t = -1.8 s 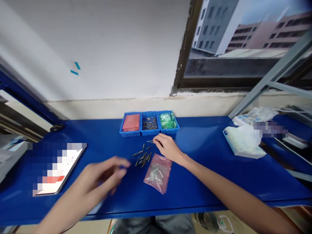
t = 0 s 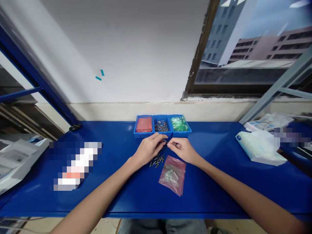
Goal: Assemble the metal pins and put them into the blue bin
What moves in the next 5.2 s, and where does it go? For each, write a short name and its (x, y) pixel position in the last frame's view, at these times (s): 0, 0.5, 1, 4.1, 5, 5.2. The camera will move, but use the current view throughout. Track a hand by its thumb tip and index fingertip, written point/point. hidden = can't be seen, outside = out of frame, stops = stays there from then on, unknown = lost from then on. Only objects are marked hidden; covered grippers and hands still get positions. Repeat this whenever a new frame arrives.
left hand: (165, 143)/(168, 138) (161, 140)/(164, 137) (162, 127)/(164, 125) (131, 169)/(129, 161) (154, 144)/(158, 142) (154, 142)/(157, 141)
right hand: (168, 144)/(169, 149) (168, 146)/(167, 146) (166, 145)/(165, 143) (246, 231)/(237, 222) (164, 145)/(165, 146) (164, 145)/(164, 146)

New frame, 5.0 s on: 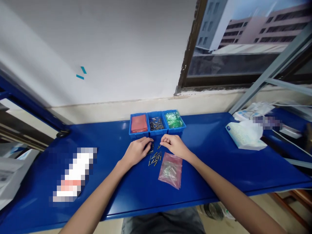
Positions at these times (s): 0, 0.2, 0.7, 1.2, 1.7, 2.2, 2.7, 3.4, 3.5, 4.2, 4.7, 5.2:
slim metal pin: (159, 146) (159, 146) (156, 145) (160, 147) (159, 146) (159, 146) (161, 144) (164, 141) (162, 142) (159, 141) (159, 142) (156, 144)
left hand: (151, 143)/(154, 141) (150, 142)/(154, 139) (152, 144)/(154, 141) (153, 146)/(156, 143) (157, 147)/(155, 144) (155, 145)/(155, 143) (155, 146)/(156, 146) (161, 150)/(163, 147) (160, 148)/(163, 147) (156, 144)/(158, 143) (157, 147)/(158, 144) (154, 143)/(156, 135)
right hand: (160, 142)/(161, 144) (161, 142)/(161, 144) (162, 144)/(159, 145) (162, 143)/(160, 145) (162, 146)/(159, 148) (162, 144)/(160, 146) (164, 142)/(163, 144) (165, 141)/(167, 139) (163, 142)/(165, 141) (162, 141)/(159, 143) (160, 144)/(159, 148) (160, 145)/(156, 144)

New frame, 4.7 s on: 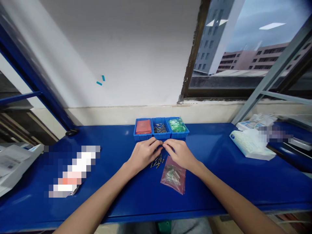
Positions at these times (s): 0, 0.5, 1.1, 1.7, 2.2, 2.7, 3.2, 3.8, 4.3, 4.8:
slim metal pin: (162, 144) (160, 145) (162, 144) (162, 144) (167, 128) hidden hidden hidden hidden hidden
slim metal pin: hidden hidden hidden hidden (161, 150) (158, 150) (161, 143) (161, 143) (163, 140) (162, 144)
left hand: (161, 148)/(161, 146) (158, 143)/(160, 136) (159, 146)/(162, 144) (161, 144)/(160, 144) (151, 139)/(155, 136) (153, 142)/(157, 140) (156, 146)/(158, 144) (156, 146)/(159, 144) (157, 148)/(160, 144) (163, 152)/(159, 149)
right hand: (164, 145)/(162, 150) (163, 147)/(160, 145) (164, 144)/(162, 150) (163, 146)/(161, 149) (168, 128)/(166, 125) (162, 149)/(161, 150) (166, 143)/(163, 144) (166, 142)/(162, 144) (166, 141)/(160, 138) (161, 141)/(164, 144)

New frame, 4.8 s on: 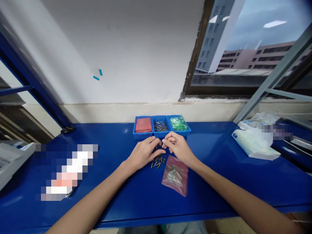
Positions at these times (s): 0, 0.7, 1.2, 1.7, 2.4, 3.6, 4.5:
left hand: (164, 151)/(160, 148) (158, 144)/(158, 146) (158, 144)/(160, 135) (159, 145)/(160, 143) (159, 142)/(160, 136) (161, 142)/(159, 144) (151, 140)/(155, 139)
right hand: (162, 140)/(165, 143) (163, 143)/(160, 143) (162, 143)/(163, 147) (163, 143)/(162, 148) (162, 144)/(162, 148) (161, 143)/(160, 145) (160, 142)/(156, 143)

